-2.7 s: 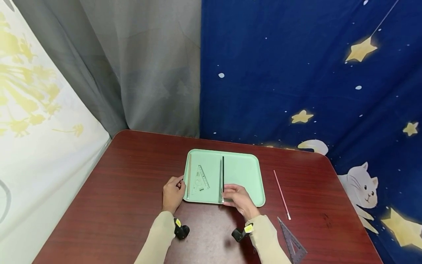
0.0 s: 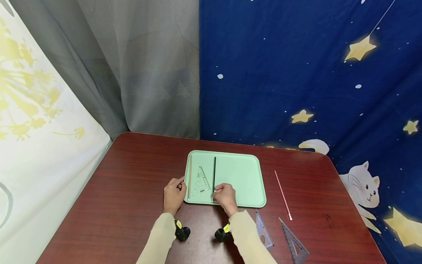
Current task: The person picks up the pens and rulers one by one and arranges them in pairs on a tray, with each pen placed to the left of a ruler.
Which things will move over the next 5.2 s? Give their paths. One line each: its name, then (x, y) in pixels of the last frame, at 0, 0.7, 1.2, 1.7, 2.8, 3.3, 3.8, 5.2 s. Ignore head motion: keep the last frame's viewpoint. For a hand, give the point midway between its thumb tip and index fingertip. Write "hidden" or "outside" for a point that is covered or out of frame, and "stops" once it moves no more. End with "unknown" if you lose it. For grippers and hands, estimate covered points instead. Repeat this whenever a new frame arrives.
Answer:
clear blue triangle ruler: (263, 232) (263, 232) (263, 232) (263, 232) (263, 232) (263, 232) (272, 240) (273, 244)
right hand: (209, 194) (212, 194) (217, 195) (222, 199) (237, 213) (249, 217) (258, 226) (260, 233)

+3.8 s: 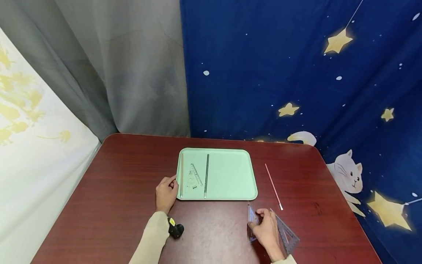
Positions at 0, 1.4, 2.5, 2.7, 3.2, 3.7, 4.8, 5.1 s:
clear blue triangle ruler: (254, 224) (255, 228) (244, 222) (241, 217) (235, 209) (232, 204) (229, 190) (226, 187)
right hand: (250, 219) (252, 224) (244, 216) (242, 213) (236, 206) (233, 200) (230, 187) (227, 184)

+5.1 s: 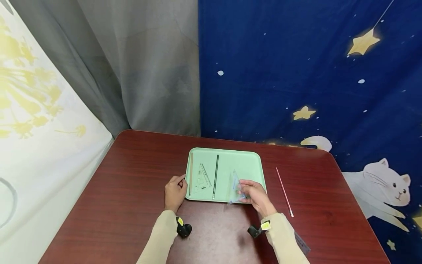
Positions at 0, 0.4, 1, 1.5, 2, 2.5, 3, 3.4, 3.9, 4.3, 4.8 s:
clear blue triangle ruler: (237, 191) (235, 186) (232, 181) stops
right hand: (237, 186) (235, 184) (231, 178) (229, 176) (227, 177) (227, 177) (229, 178) (232, 178) (235, 180) (239, 182) (243, 185)

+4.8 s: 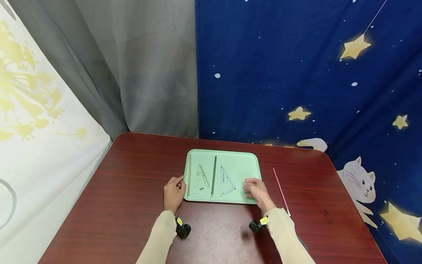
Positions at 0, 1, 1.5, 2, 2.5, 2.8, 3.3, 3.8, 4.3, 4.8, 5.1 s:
pink pencil: (281, 191) (281, 191) (281, 191) (281, 191) (283, 191) (284, 193) (285, 194) (284, 193) (278, 193) (273, 190) (269, 188)
right hand: (241, 185) (254, 189) (265, 191) (273, 194) (279, 197) (280, 198) (281, 198) (282, 201) (275, 199) (269, 197) (266, 194)

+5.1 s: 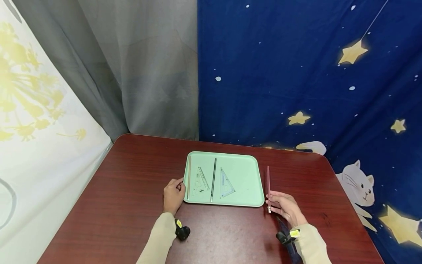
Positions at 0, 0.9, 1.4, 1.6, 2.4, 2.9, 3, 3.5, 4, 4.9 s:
pink pencil: (269, 189) (257, 185) (252, 184) (249, 184) (243, 184) (241, 182) stops
right hand: (265, 196) (254, 191) (248, 191) (246, 191) (240, 190) (238, 189) stops

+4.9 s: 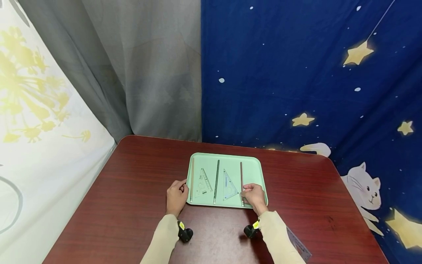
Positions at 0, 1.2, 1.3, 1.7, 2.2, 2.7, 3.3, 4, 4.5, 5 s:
right hand: (239, 192) (249, 192) (250, 192) (258, 195) (264, 199) (272, 206) (282, 215) (288, 224) (290, 237) (289, 239)

